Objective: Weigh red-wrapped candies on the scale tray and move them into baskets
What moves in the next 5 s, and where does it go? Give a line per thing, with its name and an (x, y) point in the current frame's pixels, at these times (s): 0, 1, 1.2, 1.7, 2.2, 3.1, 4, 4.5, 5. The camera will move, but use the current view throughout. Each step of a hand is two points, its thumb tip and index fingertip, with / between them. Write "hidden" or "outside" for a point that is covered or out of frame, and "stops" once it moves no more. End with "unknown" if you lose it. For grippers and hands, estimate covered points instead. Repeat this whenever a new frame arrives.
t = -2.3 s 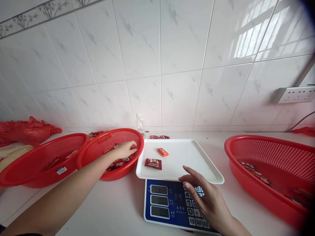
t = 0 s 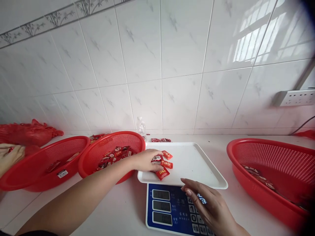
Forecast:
small red-wrapped candy: hidden hidden hidden hidden (138, 137) hidden (163, 196) (166, 195) (147, 186)
left hand: (165, 169)/(167, 156) (121, 174)/(125, 163) (122, 174)/(128, 162) (124, 156)/(126, 151) (139, 142)/(141, 137) (158, 155)/(162, 152) (171, 191)/(173, 173) (165, 191)/(177, 176) (141, 175)/(148, 167)
right hand: (189, 190)/(179, 180) (188, 190)/(179, 182) (186, 190)/(179, 182) (187, 191)/(179, 184) (188, 190)/(179, 183) (189, 189)/(179, 185) (172, 210)/(163, 187) (168, 207)/(166, 197) (173, 173)/(172, 154)

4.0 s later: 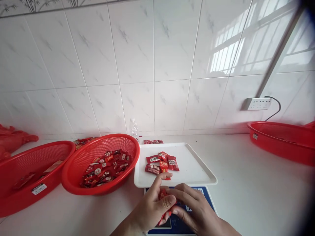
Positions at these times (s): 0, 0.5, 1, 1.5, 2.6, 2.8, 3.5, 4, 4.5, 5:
handful of red-wrapped candies: (163, 165) (163, 165) (163, 165) (151, 160) (153, 158) (153, 158) (149, 154) (188, 132) (222, 151) hidden
small red-wrapped candy: (164, 200) (168, 198) (148, 191) (146, 189) (146, 186) (147, 188) (145, 185) stops
left hand: (172, 194)/(171, 175) (167, 194)/(175, 178) (141, 180)/(147, 171) (139, 177)/(145, 168) (141, 175)/(144, 168) (142, 175)/(145, 168) (140, 173)/(144, 167) (142, 174)/(145, 168) (141, 174)/(144, 169) (141, 182)/(140, 165)
right hand: (175, 215)/(164, 191) (172, 211)/(167, 200) (170, 175)/(167, 156) (154, 168)/(152, 160) (213, 140)/(214, 138) (192, 142)/(192, 138) (147, 159)/(147, 153) (183, 135)/(185, 133) (216, 138)/(218, 136) (150, 198)/(145, 182)

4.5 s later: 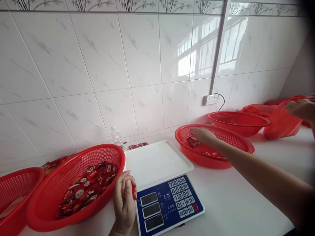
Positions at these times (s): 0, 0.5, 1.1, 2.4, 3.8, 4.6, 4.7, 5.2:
small red-wrapped candy: (134, 191) (132, 190) (144, 170) (156, 167) stops
left hand: (128, 180)/(131, 175) (129, 189)/(125, 172) (129, 183)/(124, 169) (107, 190)/(102, 175) (146, 164)/(143, 156) (102, 191)/(95, 177) (96, 205)/(94, 187) (91, 211)/(96, 203)
right hand: (189, 131)/(190, 130) (140, 202)/(134, 188) (153, 172)/(147, 173) (161, 185)/(157, 180) (163, 178)/(158, 179) stops

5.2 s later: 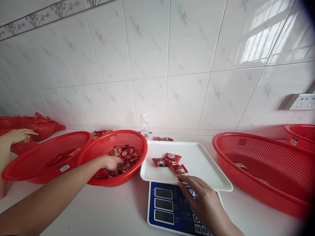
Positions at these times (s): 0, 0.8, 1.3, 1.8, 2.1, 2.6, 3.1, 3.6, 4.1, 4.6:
bunch of red-wrapped candies: (167, 161) (171, 159) (173, 163) (174, 166) (170, 164) (170, 164) (170, 164) (170, 164) (170, 164) (171, 160)
red and white wrapped candy: hidden hidden hidden hidden hidden hidden (124, 156) (158, 149) (160, 150) hidden
left hand: (115, 176)/(119, 171) (176, 168)/(172, 152) (180, 172)/(175, 165) (181, 182)/(180, 160) (169, 159)/(168, 143) (121, 176)/(124, 163) (125, 161)/(126, 159) (158, 143)/(157, 141) (161, 152)/(163, 150) (177, 166)/(175, 158)
right hand: (181, 182)/(177, 178) (180, 181)/(176, 171) (179, 182)/(175, 171) (178, 182)/(175, 170) (179, 182)/(175, 170) (179, 183)/(176, 172) (179, 182)/(175, 173) (179, 182)/(176, 173) (180, 183)/(175, 174) (180, 185)/(177, 167)

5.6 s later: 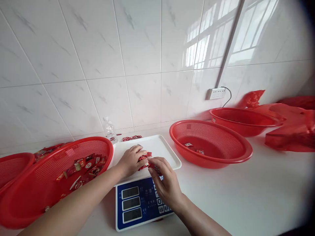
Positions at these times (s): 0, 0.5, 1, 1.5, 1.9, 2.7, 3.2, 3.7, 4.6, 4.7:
bunch of red-wrapped candies: (144, 161) (142, 159) (145, 158) (145, 157) (139, 145) (138, 160) (142, 156) (140, 163) (133, 164) (133, 164)
left hand: (147, 158)/(148, 154) (146, 168)/(144, 148) (149, 166)/(146, 150) (146, 160)/(143, 157) (143, 146)/(139, 146) (140, 155)/(138, 148) (157, 167)/(158, 157) (141, 162)/(140, 154) (96, 170)/(101, 168) (96, 171)/(100, 169)
right hand: (152, 168)/(146, 160) (153, 168)/(146, 160) (151, 169)/(145, 162) (149, 171)/(144, 164) (148, 171)/(144, 165) (151, 165)/(147, 159) (156, 160)/(152, 155) (156, 161)/(152, 155) (144, 152)/(143, 143) (138, 154)/(136, 147)

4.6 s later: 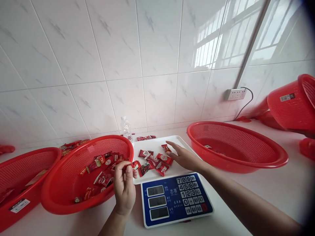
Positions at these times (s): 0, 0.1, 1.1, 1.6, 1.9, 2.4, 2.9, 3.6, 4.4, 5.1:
bunch of red-wrapped candies: (156, 162) (156, 162) (152, 162) (147, 162) (145, 162) (153, 159) (152, 156) (154, 147) (152, 156) (152, 157)
red candy with round logo: (136, 165) (136, 165) (133, 164) (133, 165) (134, 165) (135, 165) (137, 166) (137, 166) (139, 167) (159, 161)
left hand: (128, 166)/(130, 164) (128, 166)/(130, 165) (125, 166)/(126, 164) (126, 165)/(127, 162) (125, 165)/(127, 163) (128, 165)/(129, 163) (131, 166)/(132, 163) (131, 166)/(132, 164) (134, 167)/(136, 165) (157, 181)/(157, 169)
right hand: (167, 151)/(164, 142) (160, 153)/(157, 145) (156, 171)/(150, 154) (148, 173)/(145, 152) (138, 175)/(134, 158) (159, 170)/(149, 153) (154, 161)/(151, 153) (153, 151)/(153, 145) (152, 152)/(152, 142) (172, 175)/(164, 161)

